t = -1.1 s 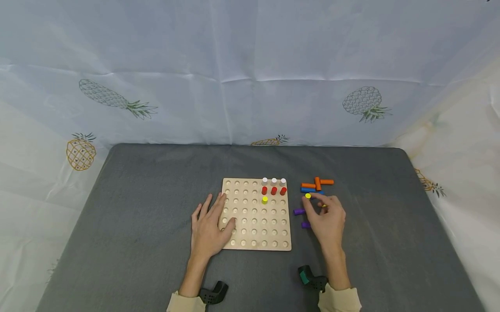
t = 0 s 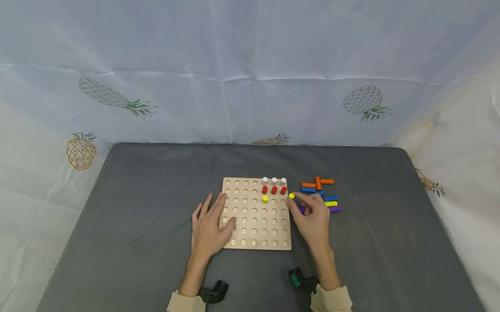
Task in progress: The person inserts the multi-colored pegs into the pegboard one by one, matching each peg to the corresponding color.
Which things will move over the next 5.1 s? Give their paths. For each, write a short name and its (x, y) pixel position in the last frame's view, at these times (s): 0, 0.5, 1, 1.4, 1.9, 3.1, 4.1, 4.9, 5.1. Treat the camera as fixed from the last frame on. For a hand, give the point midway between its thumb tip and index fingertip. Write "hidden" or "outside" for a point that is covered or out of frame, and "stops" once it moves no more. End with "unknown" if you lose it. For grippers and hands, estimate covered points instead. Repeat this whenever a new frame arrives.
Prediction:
yellow peg: (291, 197) (284, 197) (277, 198) stops
right hand: (291, 199) (283, 200) (277, 200) (275, 200) (274, 201) (275, 200) (297, 203) (319, 206) (322, 207)

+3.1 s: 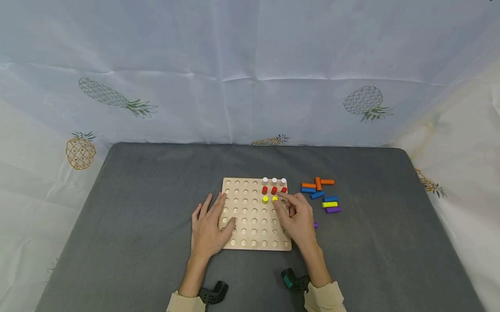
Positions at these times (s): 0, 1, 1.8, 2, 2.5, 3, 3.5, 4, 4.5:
yellow peg: (330, 205) (330, 205) (330, 205) (330, 205) (328, 205) (324, 206) (318, 205) stops
right hand: (276, 201) (297, 203) (319, 206) (322, 208) (326, 208) (323, 209) (317, 208) stops

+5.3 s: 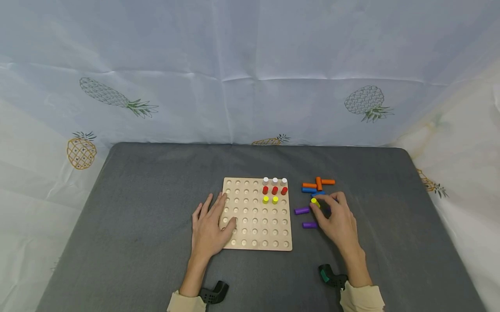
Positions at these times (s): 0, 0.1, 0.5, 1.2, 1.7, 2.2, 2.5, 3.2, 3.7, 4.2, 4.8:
yellow peg: (316, 203) (315, 202) (313, 200) (307, 197) (300, 197) (292, 198) (288, 199) stops
right hand: (315, 204) (315, 204) (315, 203) (308, 200) (300, 200) (292, 202) (288, 202) stops

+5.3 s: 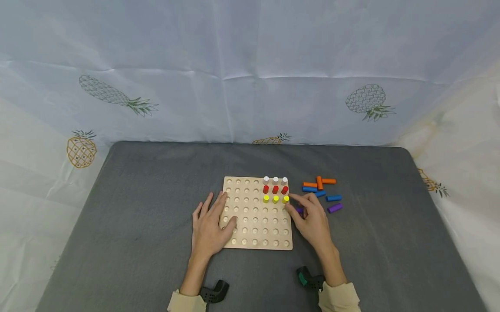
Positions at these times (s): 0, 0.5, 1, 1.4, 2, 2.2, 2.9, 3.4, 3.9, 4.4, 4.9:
purple peg: (301, 210) (301, 210) (301, 210) (301, 211) (302, 210) (303, 210) (303, 208) (299, 205) (294, 205) (290, 204) (284, 204)
right hand: (288, 204) (293, 209) (297, 214) (297, 214) (298, 213) (298, 212) (298, 210) (297, 208) (293, 209) (289, 208) (283, 209)

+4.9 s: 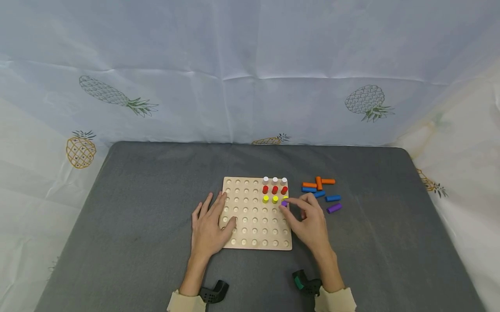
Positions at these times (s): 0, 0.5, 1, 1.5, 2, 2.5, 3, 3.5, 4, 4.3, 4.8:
purple peg: (284, 204) (278, 204) (274, 205) (268, 207) stops
right hand: (283, 209) (277, 209) (271, 210) (265, 212) (263, 212) (263, 213) (263, 212) (267, 212) (277, 218) (285, 222) (296, 229)

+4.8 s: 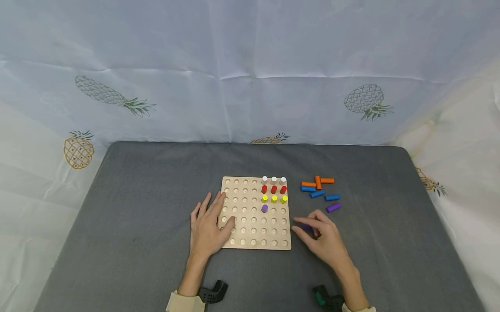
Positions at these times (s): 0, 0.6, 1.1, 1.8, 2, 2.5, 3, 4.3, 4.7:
purple peg: (309, 227) (309, 227) (312, 226) (312, 225) (311, 225) (310, 224) (305, 217) (283, 211) (277, 214)
right hand: (295, 229) (305, 231) (305, 231) (305, 230) (305, 230) (306, 227) (304, 223) (283, 214) (276, 215)

